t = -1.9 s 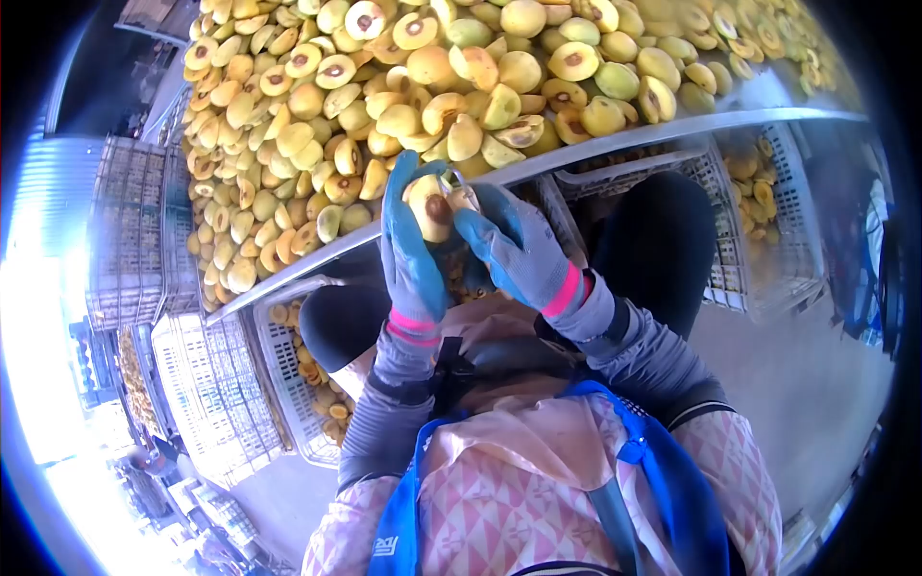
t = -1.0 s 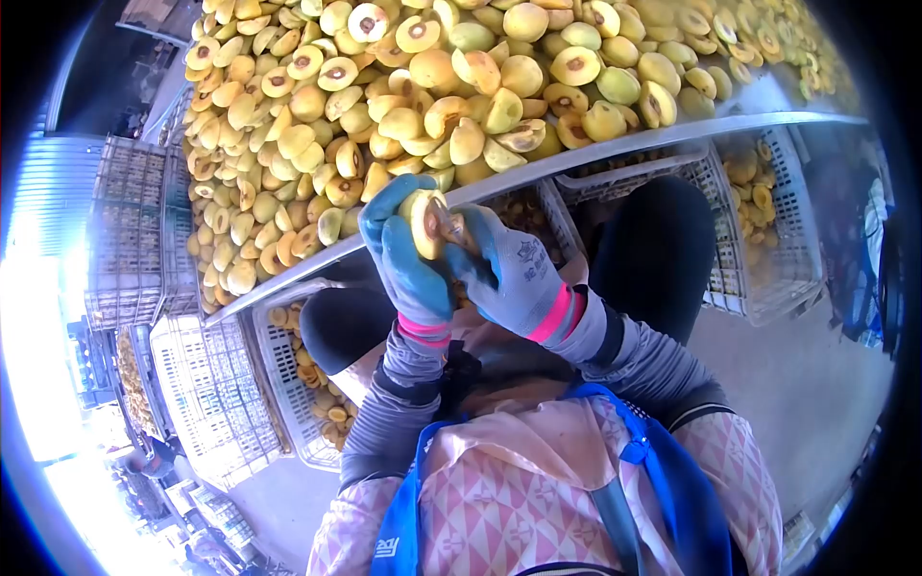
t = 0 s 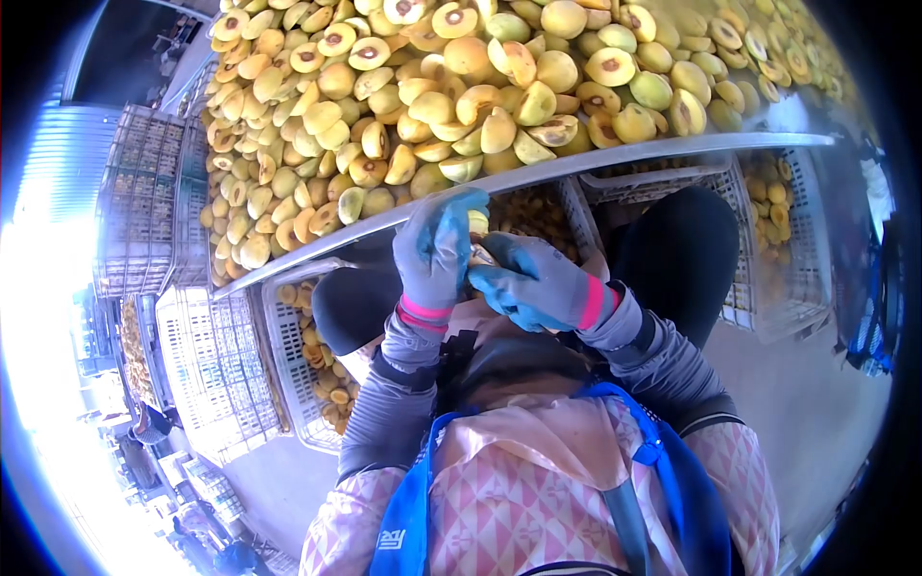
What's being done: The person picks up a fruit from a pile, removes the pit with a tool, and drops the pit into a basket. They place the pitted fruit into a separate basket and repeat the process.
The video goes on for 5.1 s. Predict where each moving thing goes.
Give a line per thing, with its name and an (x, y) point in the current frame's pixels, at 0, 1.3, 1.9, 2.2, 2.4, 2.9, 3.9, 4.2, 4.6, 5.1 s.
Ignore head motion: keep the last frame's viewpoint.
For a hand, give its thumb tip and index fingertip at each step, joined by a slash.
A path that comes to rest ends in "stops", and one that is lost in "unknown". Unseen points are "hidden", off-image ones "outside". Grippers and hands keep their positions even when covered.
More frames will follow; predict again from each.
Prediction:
wooden-handled metal pitting tool: (480, 255) (486, 253) (491, 197) (472, 275) (476, 229) (479, 230) (478, 238) (476, 237) (478, 235) (477, 251)
yellow peach half: (375, 140) (370, 132) (462, 229) (465, 229) (434, 224) (459, 215) (456, 216) (459, 218) (460, 213) (468, 226)
left hand: (456, 207)/(469, 192) (376, 139)/(354, 117) (467, 218)/(459, 190) (423, 206)/(457, 186) (427, 209)/(432, 174) (447, 216)/(431, 175) (430, 212)/(433, 178) (442, 211)/(439, 178) (436, 220)/(432, 179) (454, 211)/(456, 186)
right hand: (480, 276)/(478, 272) (496, 269)/(507, 248) (470, 226)/(482, 193) (466, 282)/(469, 238) (471, 267)/(481, 222) (474, 254)/(485, 211) (467, 265)/(484, 222) (471, 266)/(485, 226) (467, 261)/(485, 219) (474, 275)/(482, 236)

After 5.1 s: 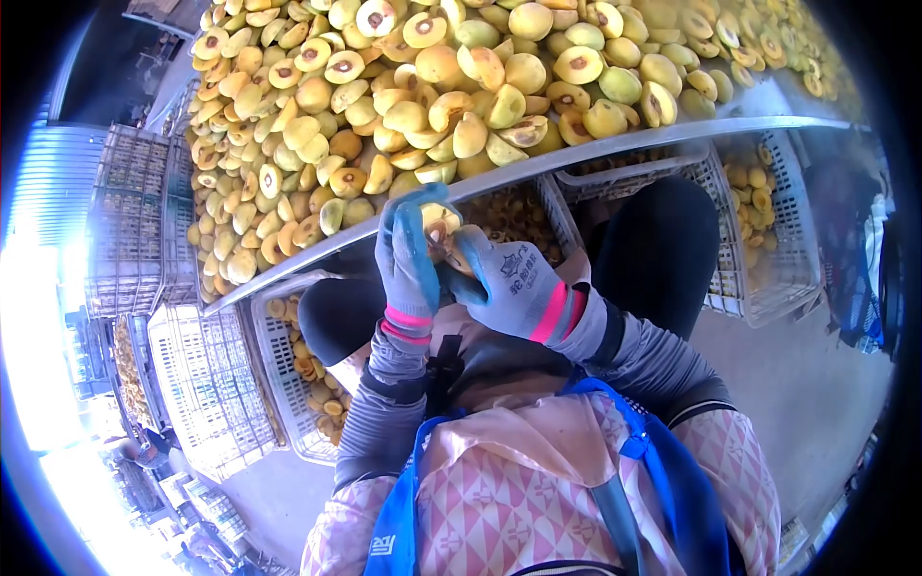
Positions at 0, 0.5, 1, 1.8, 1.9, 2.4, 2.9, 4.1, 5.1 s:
wooden-handled metal pitting tool: (452, 253) (450, 258) (456, 267) (467, 275) (457, 279) (445, 248) (445, 226) (448, 247) (457, 281)
yellow peach half: (438, 228) (438, 230) (449, 242) hidden hidden hidden hidden hidden hidden
yellow peach half: (347, 181) (347, 181) (347, 181) (347, 181) (347, 181) (351, 174) (408, 218) (432, 225) (452, 246)
left hand: (426, 214)/(428, 191) (409, 222)/(428, 201) (436, 236)/(433, 209) (267, 290)/(265, 284) (287, 224)/(275, 217) (362, 182)/(337, 163) (427, 219)/(410, 188) (428, 201)/(419, 181) (427, 223)/(448, 218)
right hand: (451, 277)/(456, 238) (438, 284)/(447, 248) (455, 281)/(457, 262) (478, 289)/(483, 264) (468, 292)/(475, 270) (449, 272)/(457, 237) (444, 243)/(448, 209) (448, 265)/(458, 244) (457, 268)/(450, 276)

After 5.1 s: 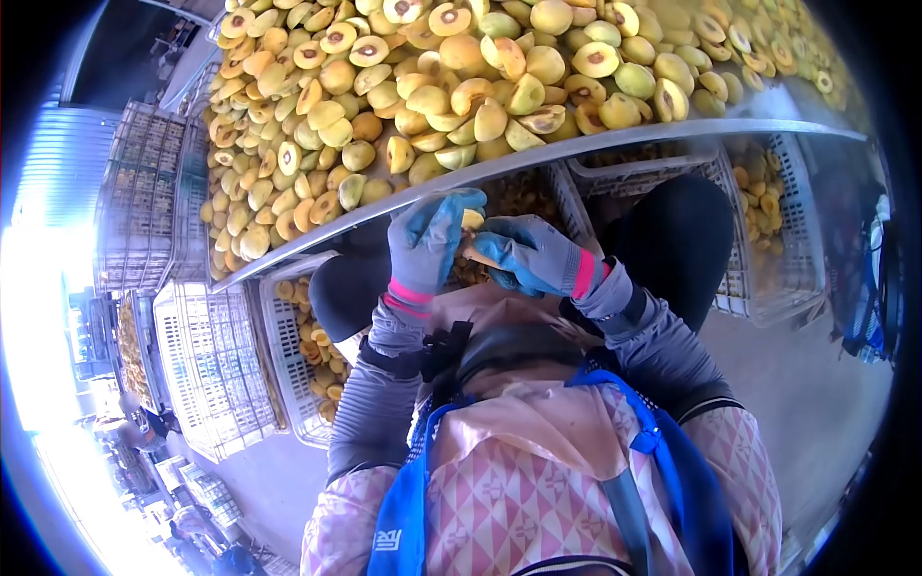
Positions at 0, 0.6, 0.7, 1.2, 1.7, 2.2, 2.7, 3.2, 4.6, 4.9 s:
wooden-handled metal pitting tool: (475, 253) (486, 255) (483, 251) (465, 221) (486, 166) (471, 201) (466, 206) (467, 226) (484, 245) (475, 253)
yellow peach half: (471, 220) (285, 299) hidden hidden hidden hidden hidden hidden hidden hidden
yellow peach half: (326, 115) (326, 115) (326, 115) (319, 114) (460, 178) (433, 195) (444, 196) (445, 213) (470, 212) (465, 222)
left hand: (448, 196)/(468, 194) (268, 273)/(278, 274) (277, 271)/(262, 262) (325, 118)/(318, 98) (427, 178)/(439, 159) (454, 194)/(429, 154) (458, 185)/(441, 161) (460, 202)/(451, 184) (460, 202)/(454, 177) (444, 202)/(459, 191)
right hand: (477, 239)/(468, 250) (497, 261)/(491, 221) (498, 262)/(496, 228) (473, 242)/(477, 203) (482, 190)/(482, 171) (464, 224)/(478, 192) (464, 227)/(477, 203) (464, 248)/(476, 219) (472, 240)/(471, 257) (473, 235)/(468, 257)

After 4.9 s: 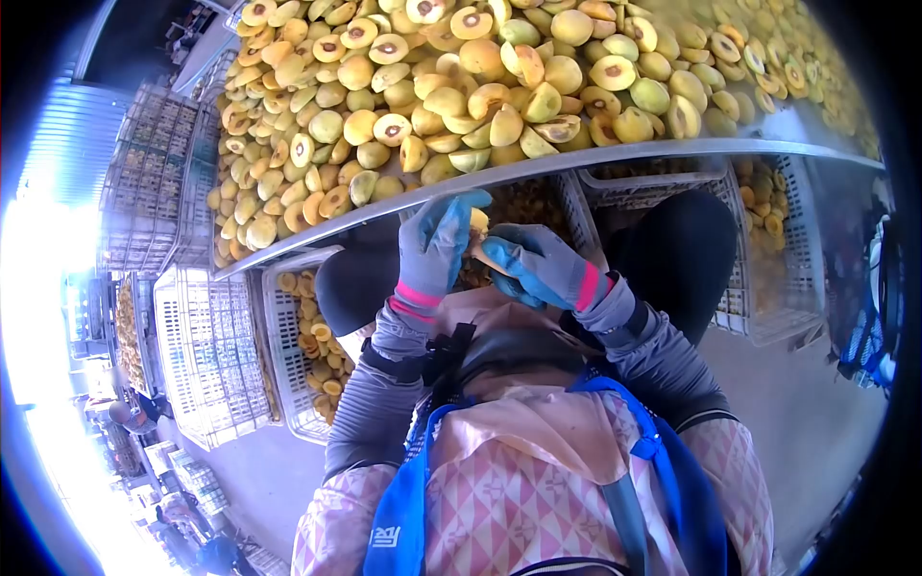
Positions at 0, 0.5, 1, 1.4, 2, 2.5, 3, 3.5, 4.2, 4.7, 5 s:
wooden-handled metal pitting tool: (486, 256) (475, 252) (493, 208) (567, 155) (491, 208) (480, 219) (481, 229) (484, 231) (491, 230) (491, 236) (490, 241)
yellow peach half: (477, 225) (373, 245) hidden hidden hidden hidden hidden hidden hidden hidden hidden
yellow peach half: (392, 128) (392, 128) (392, 128) (388, 128) (454, 215) (464, 205) (466, 210) (474, 211) (479, 209) (482, 219) (481, 221)
left hand: (458, 204)/(473, 194) (324, 216)/(371, 211) (337, 148)/(332, 115) (385, 130)/(379, 103) (419, 188)/(455, 187) (449, 194)/(458, 175) (425, 196)/(435, 179) (459, 218)/(448, 184) (477, 215)/(462, 180) (466, 207)/(465, 187) (466, 207)/(474, 194)
right hand: (485, 239)/(477, 260) (477, 251)/(469, 249) (497, 225)/(502, 192) (572, 163)/(560, 144) (480, 233)/(488, 196) (480, 242)/(490, 204) (480, 254)/(494, 207) (487, 260)/(499, 210) (488, 257)/(501, 209) (488, 261)/(503, 221) (485, 263)/(502, 229)

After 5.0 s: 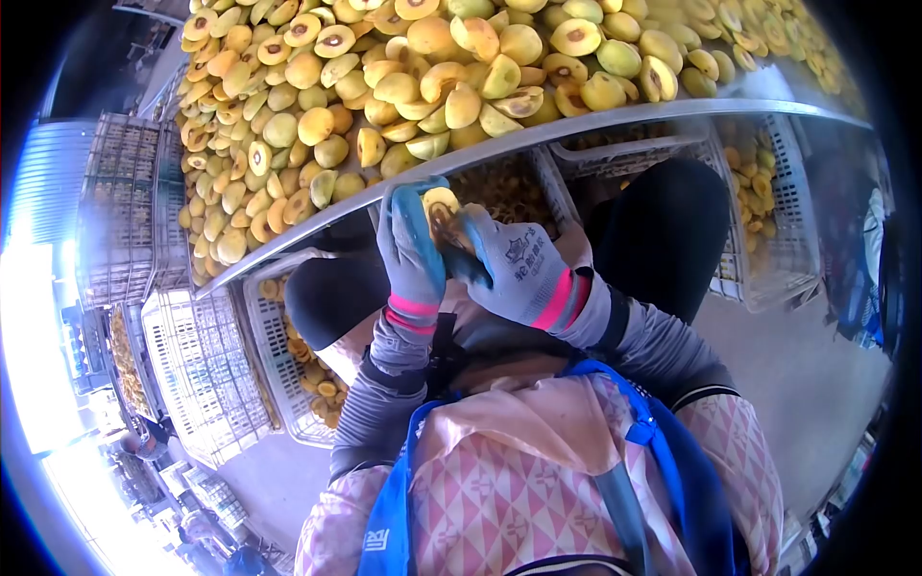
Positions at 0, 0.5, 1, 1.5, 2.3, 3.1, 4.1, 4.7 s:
wooden-handled metal pitting tool: (452, 235) (445, 225) (455, 221) (460, 229) (441, 219) (404, 216) (411, 234) (418, 235)
yellow peach half: (441, 215) (420, 214) (438, 202) (446, 208) (420, 227) (377, 211) (395, 217) (399, 227)
left hand: (422, 202)/(431, 186) (423, 201)/(415, 178) (422, 211)/(413, 176) (424, 204)/(433, 178) (398, 196)/(451, 190) (409, 204)/(369, 177) (364, 208)/(378, 188) (399, 203)/(414, 186)
right hand: (450, 258)/(464, 220) (445, 256)/(455, 212) (459, 250)/(463, 204) (459, 255)/(468, 214) (459, 222)/(456, 184) (409, 247)/(410, 203) (416, 259)/(415, 222) (415, 252)/(419, 232)

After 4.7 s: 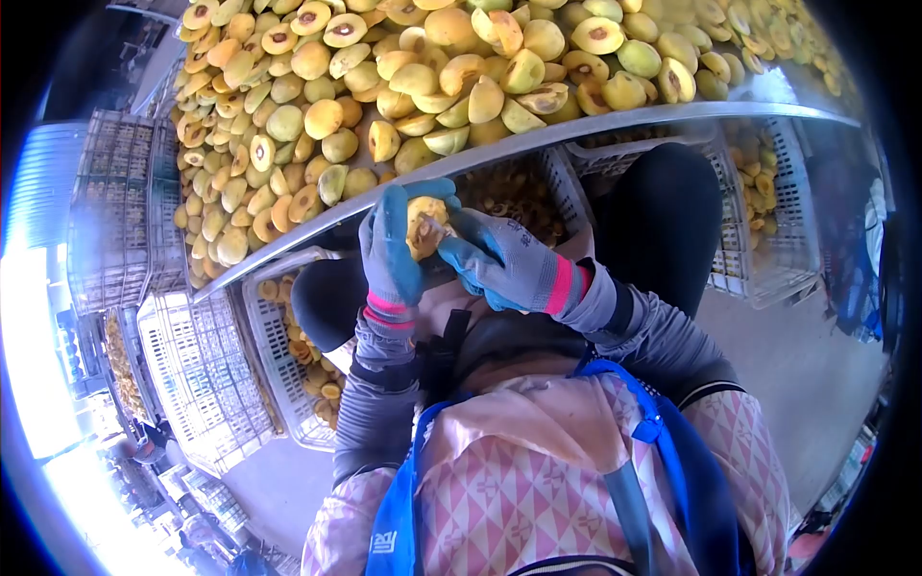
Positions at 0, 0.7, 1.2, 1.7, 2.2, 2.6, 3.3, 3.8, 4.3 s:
wooden-handled metal pitting tool: (445, 235) (447, 242) (450, 238) (461, 239) (467, 243) (465, 262) (495, 218) (478, 243) (469, 208)
yellow peach half: (426, 226) (436, 224) (444, 217) (460, 220) (462, 226) (425, 243) hidden hidden hidden
left hand: (428, 200)/(440, 183) (405, 191)/(445, 185) (417, 191)/(437, 184) (433, 187)/(456, 195) (434, 193)/(469, 201) (381, 197)/(439, 204) (276, 364)/(279, 349) (378, 368)/(377, 369) (358, 142)/(348, 103)
right hand: (443, 252)/(445, 231) (447, 259)/(449, 240) (455, 252)/(455, 238) (472, 253)/(470, 231) (471, 258)/(466, 245) (474, 259)/(474, 275) (496, 225)/(489, 214) (472, 253)/(475, 232) (473, 235)/(469, 199)

